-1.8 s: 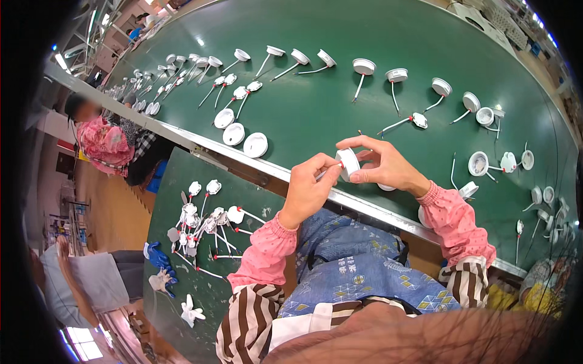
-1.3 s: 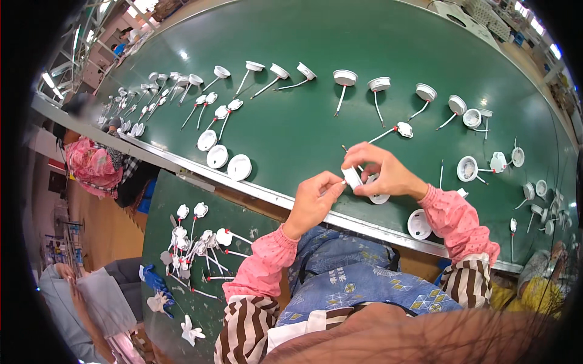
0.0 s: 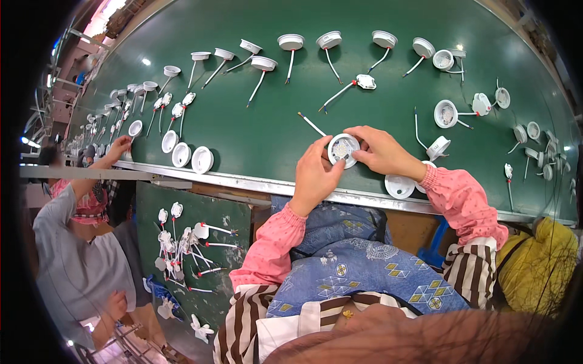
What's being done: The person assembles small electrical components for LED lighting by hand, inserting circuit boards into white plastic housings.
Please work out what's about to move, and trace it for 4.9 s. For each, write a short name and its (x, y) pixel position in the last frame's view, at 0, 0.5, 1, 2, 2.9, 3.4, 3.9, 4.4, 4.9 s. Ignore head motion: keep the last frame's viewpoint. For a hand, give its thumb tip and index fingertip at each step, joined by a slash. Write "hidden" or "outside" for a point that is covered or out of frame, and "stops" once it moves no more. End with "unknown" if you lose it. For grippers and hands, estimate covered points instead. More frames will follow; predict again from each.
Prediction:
white housing with circuit board and wire: (343, 150) (318, 167) (321, 189) (315, 202) (282, 174) (281, 175) (277, 169) (287, 148) (277, 140)
left hand: (338, 161)/(330, 138) (313, 162)/(306, 147) (280, 178)/(291, 162) (292, 173)/(300, 172) (277, 171)/(269, 157) (274, 170)/(269, 161) (271, 164)/(266, 155) (258, 154)/(270, 146) (288, 166)/(288, 152)
right hand: (356, 154)/(347, 133) (322, 160)/(319, 148) (322, 179)/(318, 170) (319, 189)/(316, 185) (284, 166)/(278, 156) (279, 166)/(277, 160) (276, 158)/(274, 152) (295, 137)/(282, 136) (302, 129)/(300, 127)

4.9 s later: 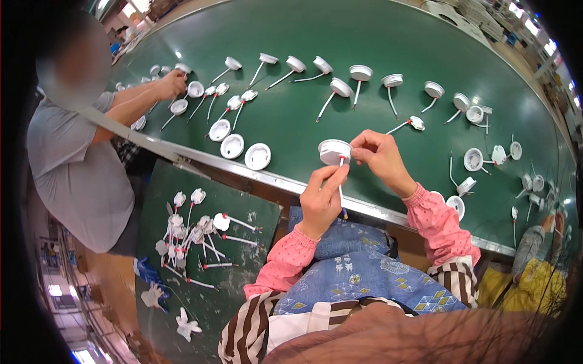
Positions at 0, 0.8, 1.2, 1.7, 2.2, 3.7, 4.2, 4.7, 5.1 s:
white housing with circuit board and wire: (334, 152) (368, 103) stops
white housing with circuit board and wire: (465, 186) (465, 186) (465, 186) (465, 186) (465, 186) (432, 149) (358, 165) (325, 167) (316, 157)
empty white round housing: (436, 197) (436, 197) (436, 197) (357, 195) (210, 252) (200, 256) stops
empty white round housing: (455, 207) (455, 207) (455, 207) (411, 191) hidden hidden (235, 219) stops
left hand: (338, 179)/(345, 165) (362, 184)/(368, 177) (425, 227)/(435, 187) (355, 210)/(346, 172) (222, 254)/(195, 246) (423, 164)/(424, 148) (368, 182)/(356, 150) (316, 175)/(317, 154) (313, 177)/(303, 151)
right hand: (354, 149)/(352, 147) (403, 110)/(398, 100) (451, 221)/(467, 197) (395, 204)/(409, 171) (253, 250)/(236, 229) (446, 172)/(456, 151) (382, 186)/(383, 170) (339, 189)/(348, 174) (327, 172)/(335, 159)

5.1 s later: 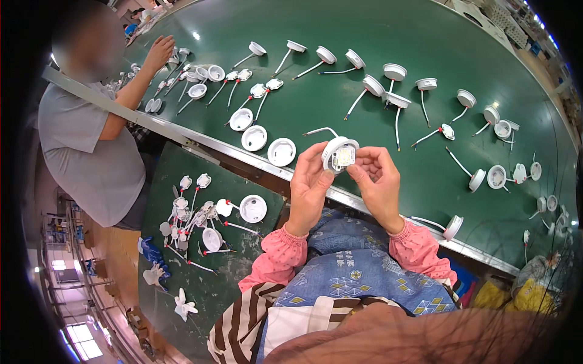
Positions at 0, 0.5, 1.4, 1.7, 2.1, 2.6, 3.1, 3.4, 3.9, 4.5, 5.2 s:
white housing with circuit board and wire: (340, 155) (343, 163) (331, 168) (330, 168) (342, 175) (339, 186) (341, 189) (339, 173) (331, 177) (329, 170) (325, 168)
left hand: (334, 172)/(325, 143) (329, 170)/(327, 156) (307, 164)/(314, 160) (306, 164)/(312, 159) (306, 168)/(314, 165) (306, 171)/(319, 178) (308, 163)/(321, 168) (315, 185)/(309, 163) (311, 178)/(318, 162) (313, 176)/(318, 158) (317, 176)/(313, 156)
right hand: (349, 168)/(358, 155) (354, 171)/(359, 158) (336, 175)/(344, 167) (331, 176)/(339, 163) (337, 192)/(335, 155) (343, 202)/(339, 170) (340, 200)/(338, 170) (335, 189)/(337, 149) (340, 182)/(348, 161) (337, 177)/(344, 167) (334, 172)/(338, 168)

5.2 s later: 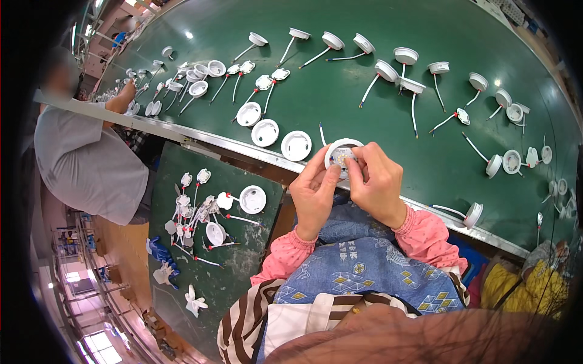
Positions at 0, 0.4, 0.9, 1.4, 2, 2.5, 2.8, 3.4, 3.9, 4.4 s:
white housing with circuit board and wire: (344, 158) (346, 163) (340, 162) (342, 162) (345, 156) (337, 158) (333, 154) (335, 157) (334, 159) (337, 162)
left hand: (334, 166)/(328, 146) (337, 165)/(330, 152) (333, 161)/(327, 153) (335, 160)/(330, 155) (342, 157)/(335, 147) (331, 154)/(330, 143) (326, 149)/(325, 141) (328, 154)/(324, 142) stops
right hand: (352, 162)/(357, 157) (352, 165)/(356, 162) (354, 162)/(361, 144) (346, 158)/(349, 148) (348, 153)/(352, 142) (341, 155)/(339, 144) (349, 151)/(337, 136) (335, 148)/(333, 144) (334, 148)/(334, 145) (340, 153)/(339, 149)

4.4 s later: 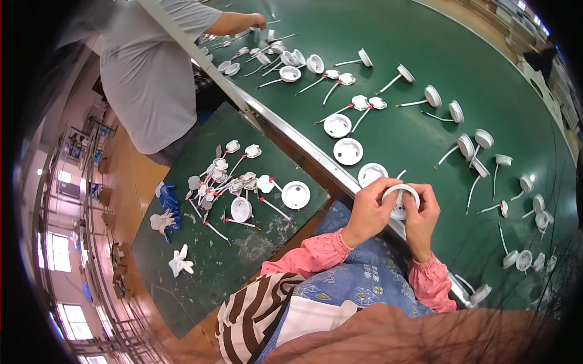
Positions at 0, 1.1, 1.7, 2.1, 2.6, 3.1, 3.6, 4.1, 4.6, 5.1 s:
white housing with circuit board and wire: (400, 201) (399, 203) (399, 196) (394, 194) (392, 196) (395, 195) (407, 203) (402, 214) (396, 208) (382, 210)
left hand: (393, 192)/(398, 184) (394, 193)/(398, 182) (390, 190)/(398, 174) (384, 187)/(392, 174) (392, 186)/(393, 177) (393, 186)/(393, 178) (379, 163)/(395, 171) (386, 178)/(389, 195) (376, 171)/(383, 184) (367, 178)/(374, 191)
right hand: (406, 194)/(407, 191) (407, 193)/(407, 190) (406, 188)/(406, 184) (402, 188)/(402, 182) (399, 189)/(399, 184) (401, 187)/(400, 183) (408, 195)/(407, 187) (401, 210)/(399, 202) (399, 203)/(389, 190) (381, 220)/(378, 191)

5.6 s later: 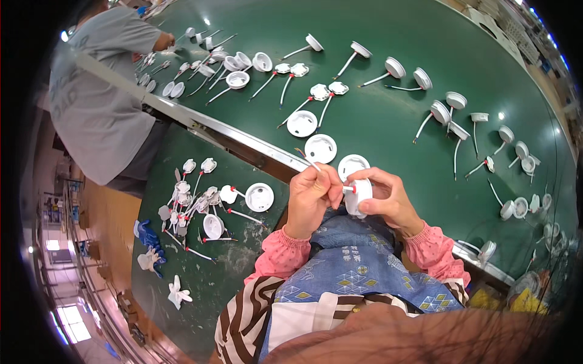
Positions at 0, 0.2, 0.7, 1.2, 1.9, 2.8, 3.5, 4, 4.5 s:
white housing with circuit board and wire: (359, 197) (366, 190) (343, 177) (340, 175) (341, 185) (358, 174) (342, 180) (336, 192) (356, 173)
left hand: (325, 173)/(337, 184) (325, 165)/(340, 175) (311, 157)/(329, 152) (332, 174)/(331, 157) (332, 178)/(333, 164) (332, 168)/(342, 159) (314, 170)/(328, 163) (302, 171)/(319, 175) (319, 169)/(330, 161)
right hand: (363, 207)/(353, 179) (363, 205)/(358, 170) (352, 181)/(347, 155) (345, 171)/(344, 157) (343, 172)/(343, 167) (358, 165)/(361, 157) (337, 191)/(335, 161) (340, 203)/(336, 172) (346, 191)/(355, 158)

